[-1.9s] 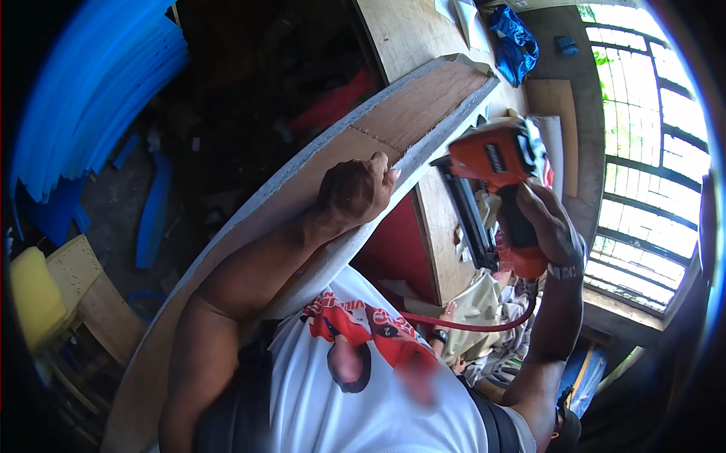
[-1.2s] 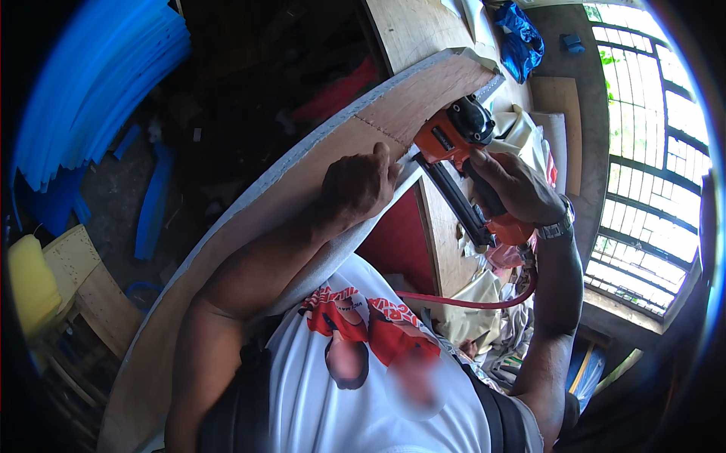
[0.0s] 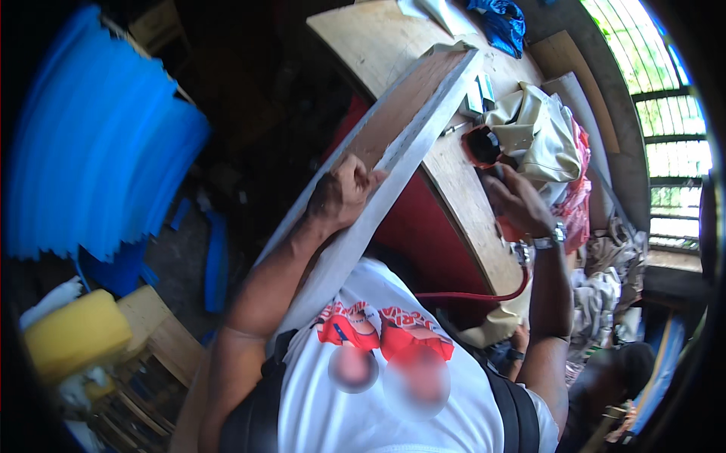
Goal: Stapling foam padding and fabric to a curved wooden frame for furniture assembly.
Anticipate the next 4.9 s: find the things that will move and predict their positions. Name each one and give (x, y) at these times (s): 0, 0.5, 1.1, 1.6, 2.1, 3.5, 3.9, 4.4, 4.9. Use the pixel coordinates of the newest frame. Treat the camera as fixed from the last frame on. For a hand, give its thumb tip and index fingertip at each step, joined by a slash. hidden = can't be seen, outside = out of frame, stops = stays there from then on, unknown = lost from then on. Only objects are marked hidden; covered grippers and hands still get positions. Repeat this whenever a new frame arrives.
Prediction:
long wooden panel covered in gray fabric: (346, 221) (361, 200) (322, 243) (289, 219) (301, 227) (326, 228) (317, 234) (300, 225) (326, 188)
orange pneumatic staple gun: (495, 176) (495, 186) (488, 198) stops
left hand: (378, 171)/(361, 176) (360, 171)/(346, 186) (320, 182)/(303, 194) (296, 178)/(312, 190) (302, 187)/(322, 196) (314, 179)/(323, 195) (309, 190)/(326, 188) (280, 179)/(294, 171) (275, 192)/(282, 179)
right hand: (487, 181)/(487, 179) (478, 184)/(494, 172) (294, 336)/(291, 311) (338, 196)/(311, 190) (358, 202)/(339, 192) (290, 277)/(291, 233) (389, 128)/(405, 102) (238, 290)/(238, 244) (337, 234)/(362, 205)

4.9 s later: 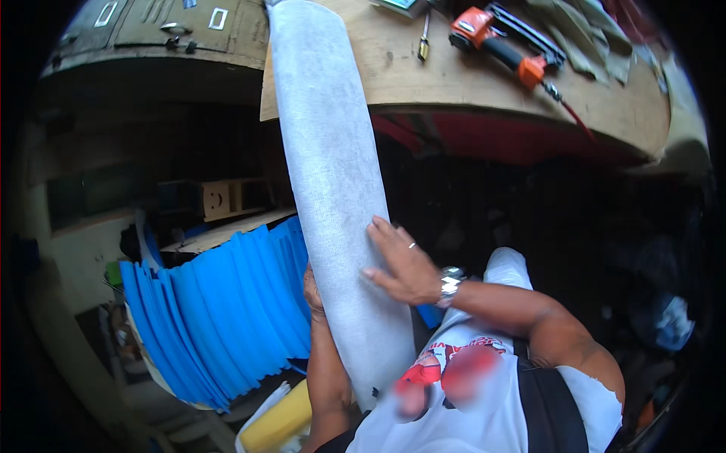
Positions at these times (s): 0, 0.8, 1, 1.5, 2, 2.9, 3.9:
long wooden panel covered in gray fabric: (346, 232) (378, 282) (392, 301) (380, 293) (379, 297) (375, 296) (336, 289)
orange pneumatic staple gun: (506, 48) (502, 45) (416, 225) (324, 266) (327, 280) (448, 131) (476, 116)
left hand: (317, 268)/(323, 248) (358, 251)/(366, 265) (367, 255)/(376, 263) (372, 254)/(371, 258) (368, 256)/(371, 260) (349, 256)/(354, 262) (303, 269)/(333, 271)
right hand: (372, 267)/(382, 218) (493, 60)/(506, 56) (382, 252)/(434, 234) (290, 291)/(347, 265) (307, 306)/(349, 292) (429, 164)/(442, 138) (337, 323)/(324, 311)

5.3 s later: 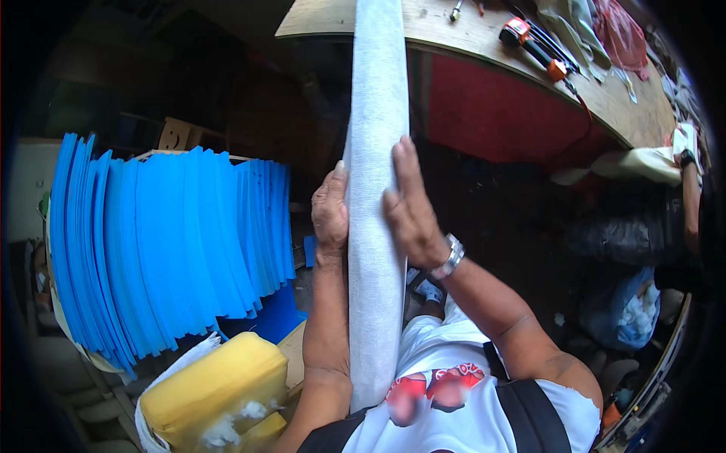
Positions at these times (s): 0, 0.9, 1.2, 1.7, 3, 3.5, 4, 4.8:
long wooden panel covered in gray fabric: (377, 204) (358, 213) (355, 174) (384, 145) (387, 252) (386, 255) (399, 261) (378, 227)
orange pneumatic staple gun: (538, 50) (538, 50) (538, 50) (542, 52) (354, 170) (360, 220) (409, 172) (568, 60)
left hand: (331, 168)/(361, 167) (344, 176)/(345, 161) (319, 205)/(322, 186) (352, 212)/(345, 191) (396, 180)/(398, 191) (393, 185)/(394, 188) (373, 186)/(372, 188) (340, 219)/(346, 225)
right hand: (389, 195)/(402, 144) (324, 318)/(310, 289) (485, 114)/(492, 91) (536, 63)/(545, 59) (329, 177)/(401, 144) (349, 216)/(417, 187) (406, 152)/(475, 133) (565, 77)/(561, 50)

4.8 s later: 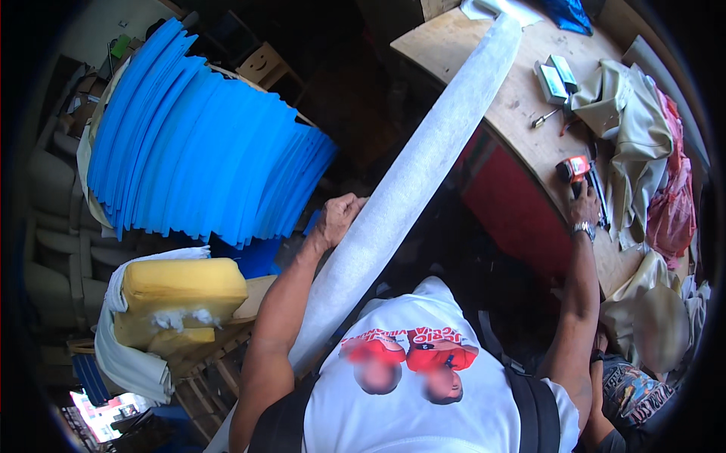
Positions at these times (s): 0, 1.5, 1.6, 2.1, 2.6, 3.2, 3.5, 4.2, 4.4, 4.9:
long wooden panel covered in gray fabric: (382, 221) (387, 263) (379, 265) (371, 269) (365, 253) (402, 197) (416, 185) (419, 237) (391, 268) (364, 283)
orange pneumatic staple gun: (582, 187) (586, 195) (586, 195) (586, 195) (586, 195) (586, 195) (589, 189) (585, 184) (550, 197) (403, 253)
left hand: (363, 200)/(363, 208) (381, 212)/(394, 231) (380, 214)/(392, 230) (371, 223)/(382, 230) (356, 233)/(363, 209) (348, 231)/(360, 227) (351, 224)/(361, 236) (397, 243)/(389, 254) (397, 236)/(394, 249) (399, 247)/(402, 251)
right hand: (575, 200)/(584, 178) (442, 219)/(439, 200) (413, 236)/(439, 208) (406, 202)/(436, 166) (309, 318)/(310, 283) (450, 99)/(449, 80) (556, 165)/(581, 164) (585, 179)/(585, 194) (550, 191)/(558, 199) (374, 243)/(425, 259)

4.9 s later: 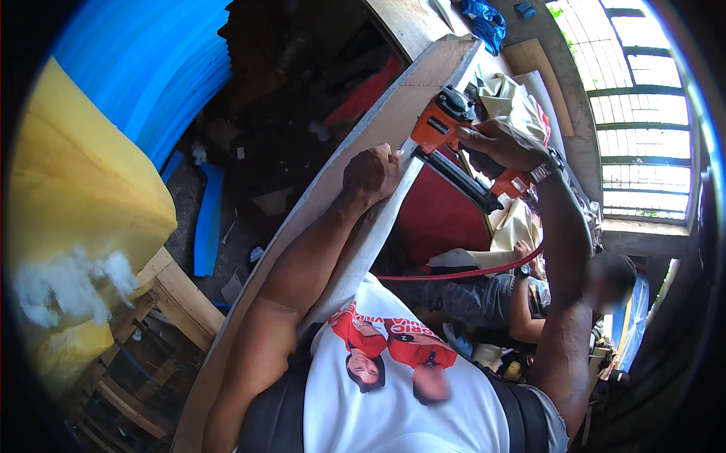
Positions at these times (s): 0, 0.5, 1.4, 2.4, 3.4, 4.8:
long wooden panel covered in gray fabric: (335, 198) (330, 204) (365, 204) (329, 137) (351, 158) (372, 184)
orange pneumatic staple gun: (465, 145) (455, 152) (498, 169) (476, 173) stops
left hand: (398, 154)/(387, 161) (399, 158)/(387, 163) (403, 145)/(380, 153) (306, 94)/(299, 118) (308, 130)/(329, 153) (425, 177)/(412, 134)
right hand: (457, 130)/(467, 155) (437, 142)/(455, 162) (500, 164)/(499, 176) (451, 153)/(453, 149) (376, 202)/(367, 194) (428, 151)/(403, 153)

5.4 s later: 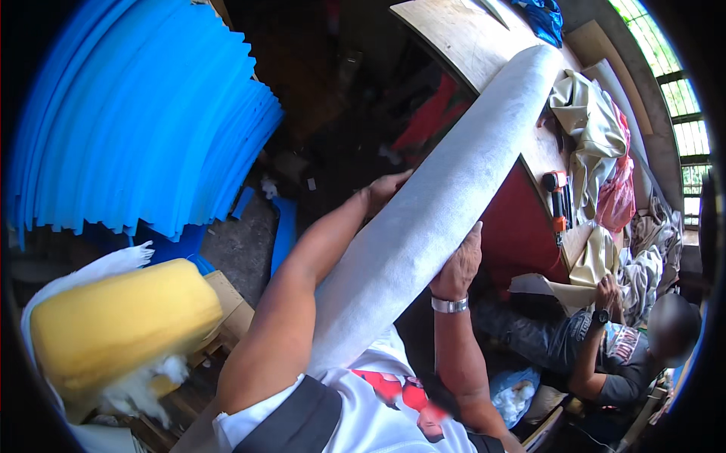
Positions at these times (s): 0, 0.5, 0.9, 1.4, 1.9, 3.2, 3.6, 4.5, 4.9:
long wooden panel covered in gray fabric: (408, 238) (413, 233) (434, 237) (429, 238) (446, 262) (486, 255) (480, 255) (466, 272) (460, 274)
orange pneumatic staple gun: (558, 200) (558, 200) (558, 200) (558, 200) (558, 200) (558, 200) (559, 209) (481, 240) (470, 252)
left hand: (412, 171)/(431, 182) (438, 166)/(458, 163) (449, 198)/(458, 172) (480, 137)/(487, 139) (493, 212)/(505, 178) (489, 232)/(507, 203) (484, 227)/(503, 189) (470, 232)/(503, 190) (469, 229)/(500, 184)
right hand: (478, 225)/(455, 209) (468, 223)/(447, 220) (472, 229)/(451, 233) (474, 230)/(453, 234) (473, 236)/(454, 241) (557, 224)/(569, 221) (561, 221)/(565, 217) (485, 263)/(484, 245) (477, 272)/(473, 265)

